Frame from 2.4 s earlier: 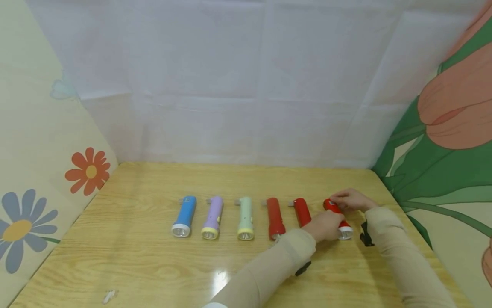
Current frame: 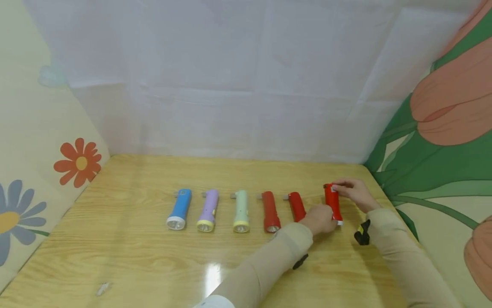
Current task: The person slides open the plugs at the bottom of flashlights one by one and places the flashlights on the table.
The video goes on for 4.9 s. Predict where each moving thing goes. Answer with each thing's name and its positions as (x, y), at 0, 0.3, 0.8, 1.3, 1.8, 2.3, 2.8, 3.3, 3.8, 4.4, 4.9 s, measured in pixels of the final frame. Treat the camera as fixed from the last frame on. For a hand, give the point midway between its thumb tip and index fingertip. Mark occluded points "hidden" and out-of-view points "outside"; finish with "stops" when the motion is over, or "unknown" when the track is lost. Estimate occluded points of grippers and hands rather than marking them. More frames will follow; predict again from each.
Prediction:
right hand: (338, 186) (339, 185) (339, 185) (343, 187) (346, 191) (349, 197) (352, 202) (353, 202) (353, 201) (350, 200) (349, 201)

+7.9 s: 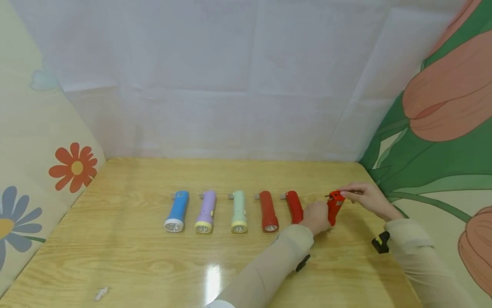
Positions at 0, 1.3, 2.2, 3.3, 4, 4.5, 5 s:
red flashlight with white rim: (334, 208) (334, 207) (333, 205) (331, 205) (326, 205) stops
right hand: (344, 193) (344, 186) (341, 184) (336, 186) (326, 187) (323, 190) (323, 191)

